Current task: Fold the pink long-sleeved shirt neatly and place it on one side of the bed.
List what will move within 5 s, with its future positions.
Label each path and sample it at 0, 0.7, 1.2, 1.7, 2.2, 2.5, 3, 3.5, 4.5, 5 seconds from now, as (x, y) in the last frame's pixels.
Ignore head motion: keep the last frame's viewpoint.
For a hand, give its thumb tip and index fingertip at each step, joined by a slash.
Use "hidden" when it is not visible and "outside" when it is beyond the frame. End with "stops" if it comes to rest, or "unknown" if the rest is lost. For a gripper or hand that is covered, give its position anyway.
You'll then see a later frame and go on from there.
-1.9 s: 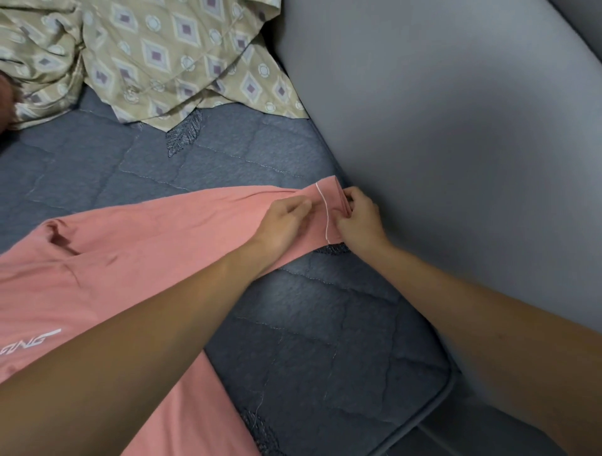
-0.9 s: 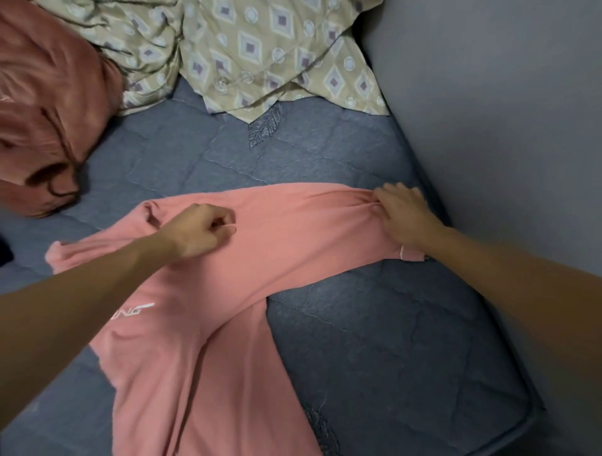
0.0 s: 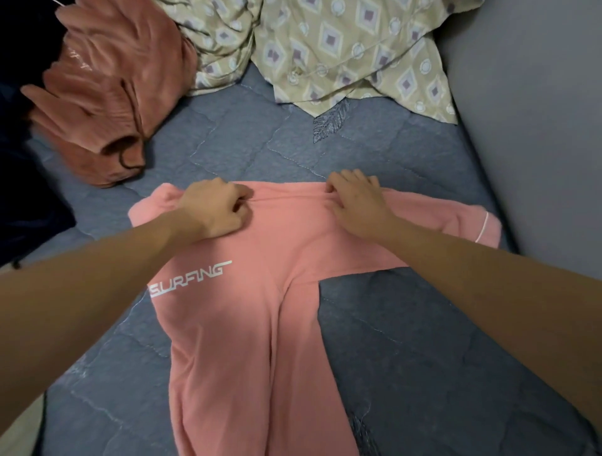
pink long-sleeved shirt: (263, 287) (247, 320) (224, 352) (226, 394) (254, 402) (254, 387) (253, 373) (267, 323) (305, 335) (277, 327)
left hand: (245, 208)/(247, 201) (231, 320)/(233, 286) (179, 455)/(171, 438) outside outside outside (320, 432)/(296, 385) (410, 277)/(391, 237) (503, 260)/(470, 256) (410, 250)/(416, 240)
right hand: (328, 200)/(331, 193) (269, 310)/(265, 306) (230, 423)/(247, 386) outside/(287, 455) outside (321, 429)/(336, 440) (399, 344)/(405, 339) (453, 224)/(459, 206) (465, 226)/(468, 221) (441, 213)/(432, 224)

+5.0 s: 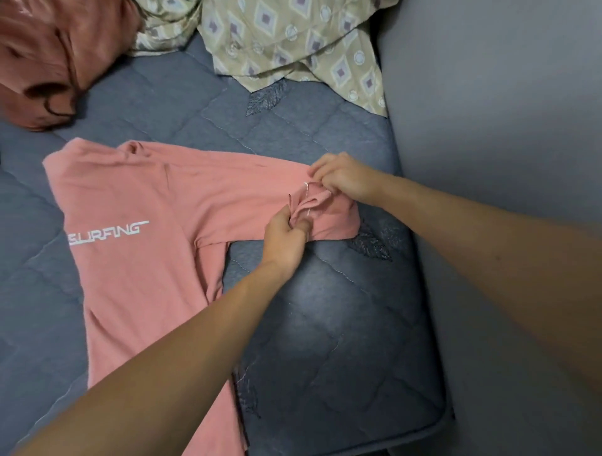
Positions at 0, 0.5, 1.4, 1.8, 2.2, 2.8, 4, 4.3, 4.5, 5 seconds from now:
pink long-sleeved shirt: (160, 268) (147, 258) (139, 267) (147, 323) (147, 292) (139, 313) (114, 326) (116, 311) (122, 302) (127, 299)
left hand: (309, 221)/(313, 212) (226, 211)/(219, 204) (247, 206)/(258, 206) (166, 209)/(174, 215) (100, 248)/(95, 202) (116, 454)/(118, 418) (78, 438)/(84, 436) (74, 397)/(78, 406) (87, 380)/(73, 391) (94, 408)/(121, 365)
right hand: (340, 190)/(332, 200) (281, 179)/(293, 181) (276, 168)/(269, 183) (255, 193)/(247, 185) (172, 247)/(152, 218) (204, 412)/(206, 369) (219, 402)/(218, 412) (225, 362)/(243, 389) (227, 359)/(238, 375) (234, 384)/(196, 351)

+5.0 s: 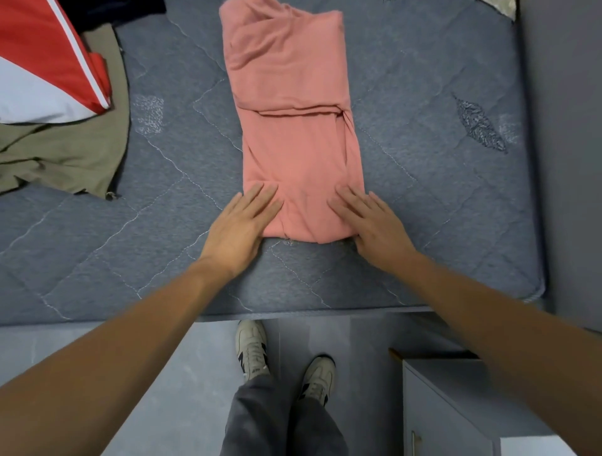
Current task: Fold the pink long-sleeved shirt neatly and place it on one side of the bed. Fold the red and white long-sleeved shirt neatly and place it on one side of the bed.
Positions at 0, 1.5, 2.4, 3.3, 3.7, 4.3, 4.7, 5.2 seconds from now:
pink long-sleeved shirt: (296, 132) (299, 145) outside outside outside outside outside outside
left hand: (250, 230)/(277, 197) (266, 115)/(242, 132) unknown
right hand: (363, 233)/(336, 198) (329, 125)/(342, 135) unknown

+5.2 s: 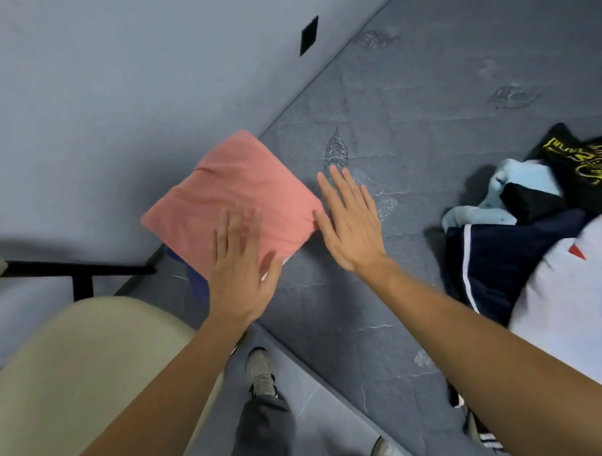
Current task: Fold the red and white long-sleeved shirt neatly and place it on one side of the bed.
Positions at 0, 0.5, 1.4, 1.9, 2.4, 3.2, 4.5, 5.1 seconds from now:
red and white long-sleeved jacket: (564, 301) (564, 301) (561, 298) (560, 303) outside outside outside outside
left hand: (274, 253)/(253, 212) (529, 352)/(517, 307) (581, 333)/(551, 292) outside outside outside outside unknown
right hand: (320, 209)/(324, 177) (572, 360)/(584, 326) outside outside outside outside outside unknown

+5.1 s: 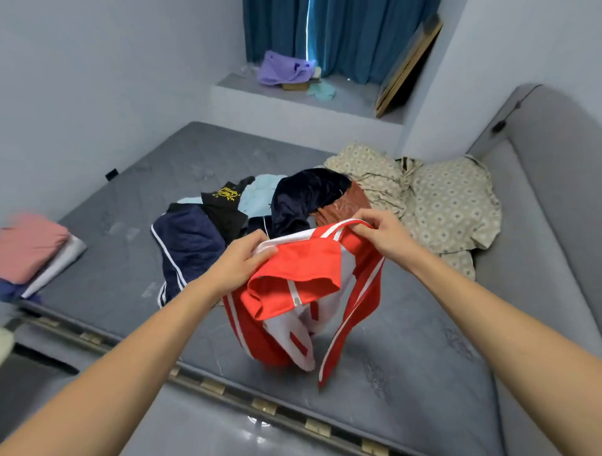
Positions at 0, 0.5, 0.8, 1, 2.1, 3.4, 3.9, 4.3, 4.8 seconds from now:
red and white long-sleeved jacket: (306, 296) (338, 327) (330, 305) (331, 290) (345, 280) (294, 277) (299, 276) (306, 277) (316, 277)
left hand: (278, 249)/(266, 256) (287, 261)/(276, 268) (305, 239)/(282, 240) (279, 247)/(280, 231) (236, 112)/(226, 139) (271, 219)/(270, 220) (336, 242)/(337, 235) (345, 246)/(341, 243) (357, 246)/(355, 244)
right hand: (354, 230)/(351, 234) (410, 223)/(407, 228) (442, 205)/(440, 212) (476, 179)/(473, 183) (541, 148)/(536, 180) (339, 231)/(340, 237) (338, 235)/(340, 238) (358, 259)/(362, 262) (392, 271)/(397, 276)

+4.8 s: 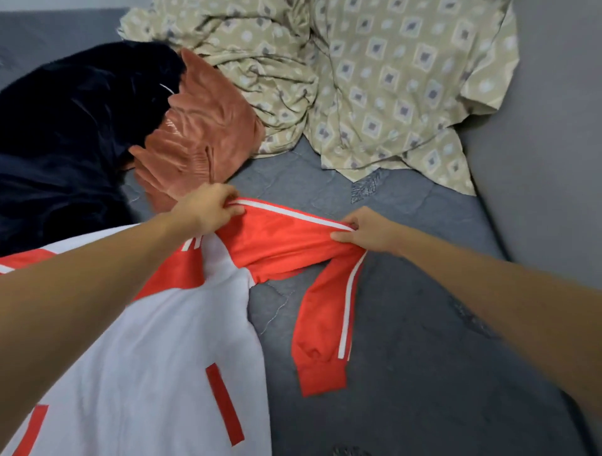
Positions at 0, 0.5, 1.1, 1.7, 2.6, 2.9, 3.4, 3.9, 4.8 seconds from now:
red and white long-sleeved jacket: (160, 348) (202, 326) (227, 309) (256, 320) (152, 378) (109, 403) (56, 413) outside outside
left hand: (241, 212)/(235, 208) (270, 196)/(268, 195) (297, 206)/(284, 203) (339, 207)/(334, 201) (117, 270)/(116, 246) (3, 322)/outside outside outside outside
right hand: (331, 238)/(343, 246) (389, 232)/(396, 235) (421, 229)/(430, 232) (433, 232)/(453, 219) (155, 270)/(153, 238) (20, 307)/(15, 268) outside outside outside

